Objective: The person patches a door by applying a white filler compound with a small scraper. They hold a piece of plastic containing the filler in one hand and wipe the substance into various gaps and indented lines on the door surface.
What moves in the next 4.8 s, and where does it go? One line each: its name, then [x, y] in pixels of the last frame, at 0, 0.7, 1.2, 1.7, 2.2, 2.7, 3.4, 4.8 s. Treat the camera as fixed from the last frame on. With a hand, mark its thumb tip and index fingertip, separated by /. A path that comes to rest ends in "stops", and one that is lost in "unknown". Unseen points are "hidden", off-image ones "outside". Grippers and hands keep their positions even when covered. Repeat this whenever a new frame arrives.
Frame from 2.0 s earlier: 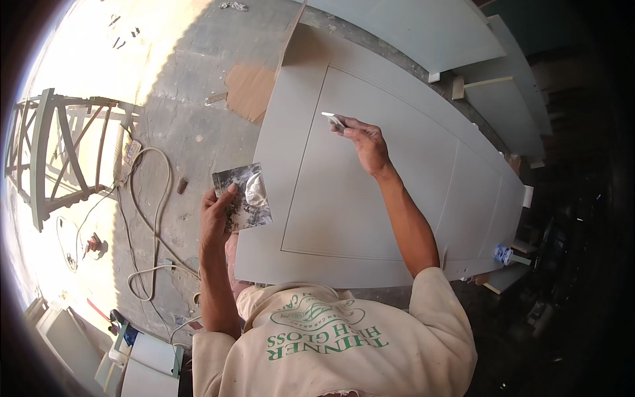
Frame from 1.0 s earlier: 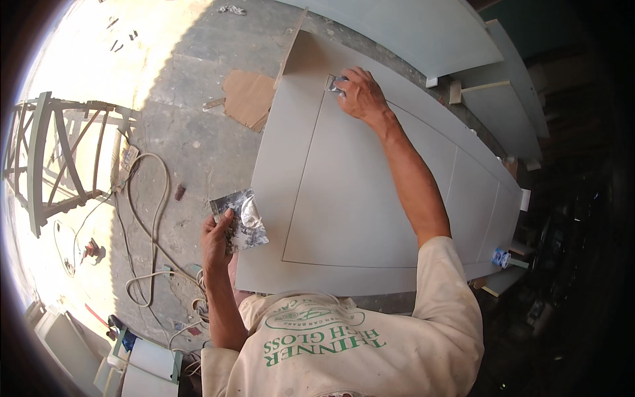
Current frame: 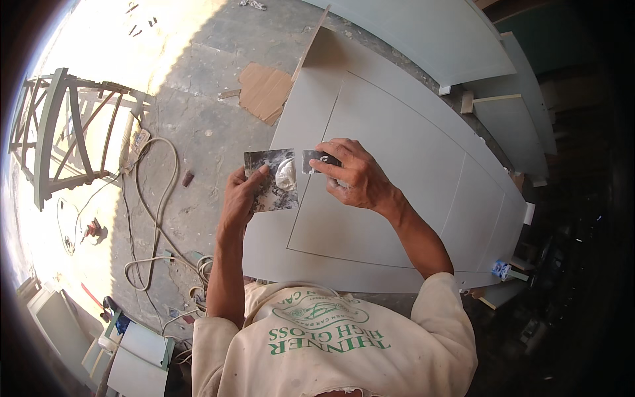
small dark scraper: [319, 162] [354, 127] [357, 112] [346, 127] [316, 181] [342, 149] [338, 150] [320, 150]
left hand: [266, 167]/[271, 168] [258, 170]/[263, 169] [257, 177]/[262, 176] [259, 175]/[264, 174] [273, 172]/[278, 173] [262, 174]/[267, 175] [258, 180]/[263, 178] [260, 178]/[265, 180]
right hand: [331, 178]/[317, 163] [360, 144]/[354, 129] [364, 126]/[356, 113] [353, 143]/[346, 131] [331, 198]/[314, 183] [348, 168]/[342, 153] [346, 168]/[339, 154] [324, 155]/[323, 156]

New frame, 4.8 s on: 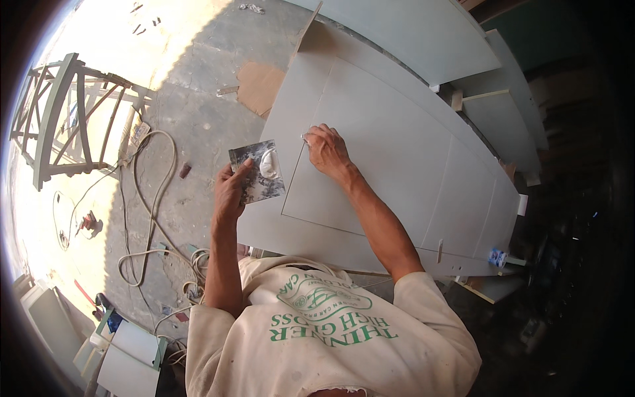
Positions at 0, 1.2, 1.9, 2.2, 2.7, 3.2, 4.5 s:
plastic sheet with white filler: [258, 172] [207, 204] [214, 203] [215, 209] [216, 205] [212, 216] [237, 202]
small dark scraper: [307, 137] [287, 118] [281, 145] [295, 124] [278, 151] [284, 156] [289, 182]
left hand: [249, 160]/[253, 162] [197, 195]/[201, 195] [205, 195]/[209, 195] [206, 201]/[210, 200] [205, 197]/[210, 196] [203, 209]/[207, 208] [229, 196]/[235, 195]
right hand: [311, 141]/[309, 142] [292, 128]/[287, 121] [291, 155]/[284, 149] [297, 127]/[298, 123] [284, 157]/[284, 158] [302, 162]/[290, 158] [293, 180]/[289, 174]

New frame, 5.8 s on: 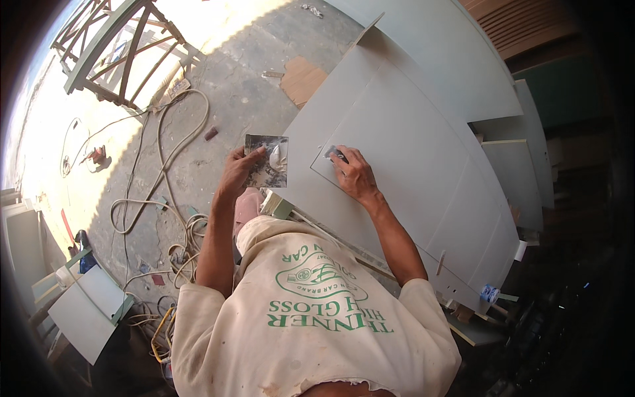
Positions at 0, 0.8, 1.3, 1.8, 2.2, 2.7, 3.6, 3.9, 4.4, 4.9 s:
plastic sheet with white filler: [267, 161] [265, 166] [261, 168] [266, 166] [289, 158] [298, 160] [313, 200] [284, 177] [243, 148] [195, 134]
small dark scraper: [333, 153] [318, 164] [339, 149] [310, 172] [326, 154] [330, 162] [335, 175] [301, 157] [259, 127] [203, 113]
narrow wooden stick: [440, 262] [440, 262] [440, 262] [440, 262] [440, 262] [440, 262] [440, 262] [459, 265] [499, 179] [422, 46]
left hand: [262, 148]/[265, 152] [260, 154]/[263, 157] [255, 155]/[258, 158] [261, 155]/[264, 158] [282, 144]/[293, 149] [293, 147]/[300, 145] [316, 185]/[319, 186] [281, 164]/[284, 166] [240, 135]/[237, 138] [189, 124]/[188, 128]
right hand: [338, 165]/[335, 155] [325, 178]/[321, 168] [344, 151]/[341, 147] [317, 178]/[314, 177] [333, 167]/[328, 153] [322, 184]/[319, 161] [414, 220]/[416, 218] [433, 268]/[439, 267] [426, 193]/[432, 190] [396, 100]/[398, 103]

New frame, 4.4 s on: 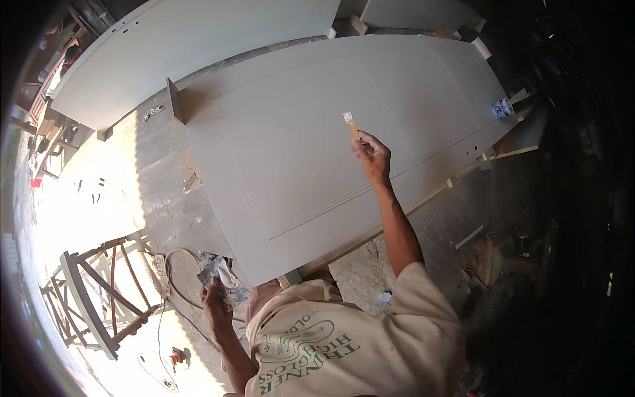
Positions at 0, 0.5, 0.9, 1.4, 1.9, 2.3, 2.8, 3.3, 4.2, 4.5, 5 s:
plastic sheet with white filler: [223, 283] [197, 304] [197, 311] [195, 304] [196, 301] [198, 295] [196, 285] [203, 278] [226, 242] [225, 238] [215, 243]
small dark scraper: [213, 261] [184, 289] [182, 296] [180, 289] [181, 286] [183, 280] [183, 266] [192, 259] [210, 219] [206, 217] [196, 220]
narrow wooden stick: [352, 127] [241, 114] [220, 102] [220, 102] [221, 100] [226, 106] [249, 165] [274, 231] [227, 246] [240, 251] [294, 219]
left hand: [212, 280]/[213, 282] [187, 304]/[189, 306] [187, 310]/[188, 307] [185, 304]/[187, 300] [186, 300]/[188, 298] [188, 296]/[190, 292] [186, 282]/[190, 280] [193, 274]/[198, 271] [218, 235]/[224, 235] [214, 232]/[221, 231] [203, 238]/[207, 234]
right hand: [354, 142]/[356, 132] [250, 120]/[256, 118] [225, 108]/[228, 101] [227, 112]/[228, 102] [226, 107]/[227, 98] [232, 115]/[234, 106] [258, 174]/[257, 160] [286, 243]/[283, 228] [258, 261]/[240, 249] [259, 260]/[254, 253] [302, 216]/[303, 207]

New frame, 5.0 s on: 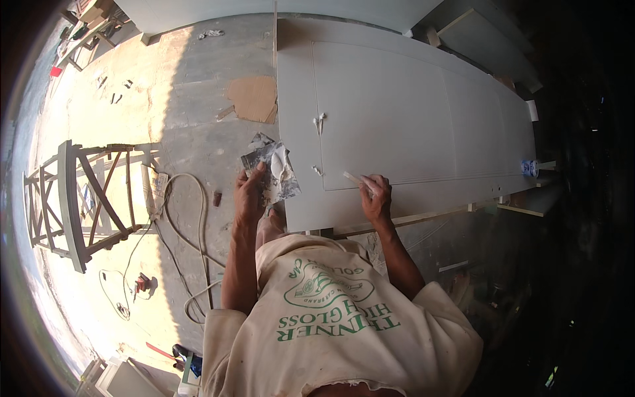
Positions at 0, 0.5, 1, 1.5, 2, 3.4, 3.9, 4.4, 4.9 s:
plastic sheet with white filler: [272, 174] [299, 178] [259, 193] [265, 182] [277, 209] [326, 226] [274, 219] [255, 223] [244, 220]
small dark scraper: [262, 143] [314, 120] [317, 45] [322, 123] [321, 185] [331, 191] [275, 192] [258, 195] [247, 194]
narrow wooden stick: [355, 181] [361, 175] [361, 175] [361, 175] [361, 175] [361, 175] [362, 178] [332, 169] [331, 175]
left hand: [261, 164]/[266, 161] [291, 168]/[296, 155] [251, 182]/[255, 172] [257, 174]/[263, 162] [267, 202]/[271, 194] [316, 215]/[319, 210] [263, 213]/[272, 209] [243, 214]/[253, 211] [232, 213]/[242, 210]
right hand: [361, 182]/[362, 174] [321, 125]/[314, 121] [323, 47]/[322, 47] [328, 121]/[327, 124] [329, 192]/[324, 186] [337, 185]/[330, 185] [363, 184]/[368, 172] [338, 177]/[339, 168] [335, 185]/[334, 175]

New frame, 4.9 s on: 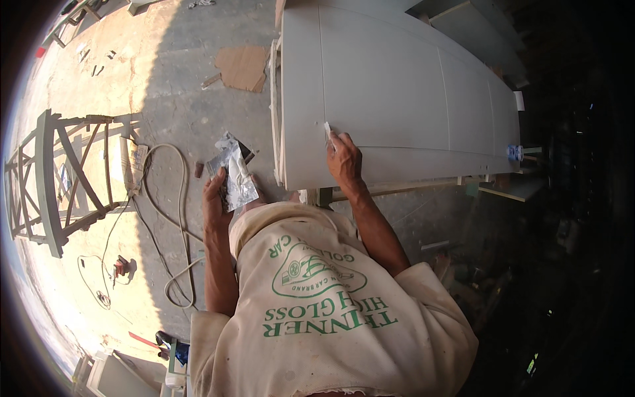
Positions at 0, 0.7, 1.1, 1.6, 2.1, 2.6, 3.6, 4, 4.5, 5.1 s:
plastic sheet with white filler: [233, 179] [247, 173] [285, 164] [292, 157] [286, 141] [231, 129] [229, 143] [225, 146] [227, 152] [234, 163]
small dark scraper: [238, 149] [254, 142] [300, 135] [306, 128] [292, 111] [232, 102] [229, 120] [226, 122] [226, 126] [238, 136]
narrow wooden stick: [328, 133] [349, 141] [315, 156] [327, 150] [336, 121] [329, 29] [315, 8] [317, 13] [321, 68] [323, 141]
left hand: [220, 171]/[232, 168] [236, 162]/[246, 161] [274, 151]/[289, 151] [280, 146]/[295, 142] [274, 130]/[287, 125] [216, 124]/[224, 116] [215, 141]/[222, 133] [212, 143]/[219, 134] [211, 148]/[219, 139] [219, 156]/[229, 149]
right hand: [330, 144]/[331, 134] [355, 151]/[356, 142] [330, 168]/[326, 155] [332, 159]/[326, 149] [333, 138]/[331, 124] [328, 44]/[329, 36] [311, 17]/[313, 19] [317, 20]/[319, 29] [319, 82]/[320, 77] [322, 158]/[324, 147]

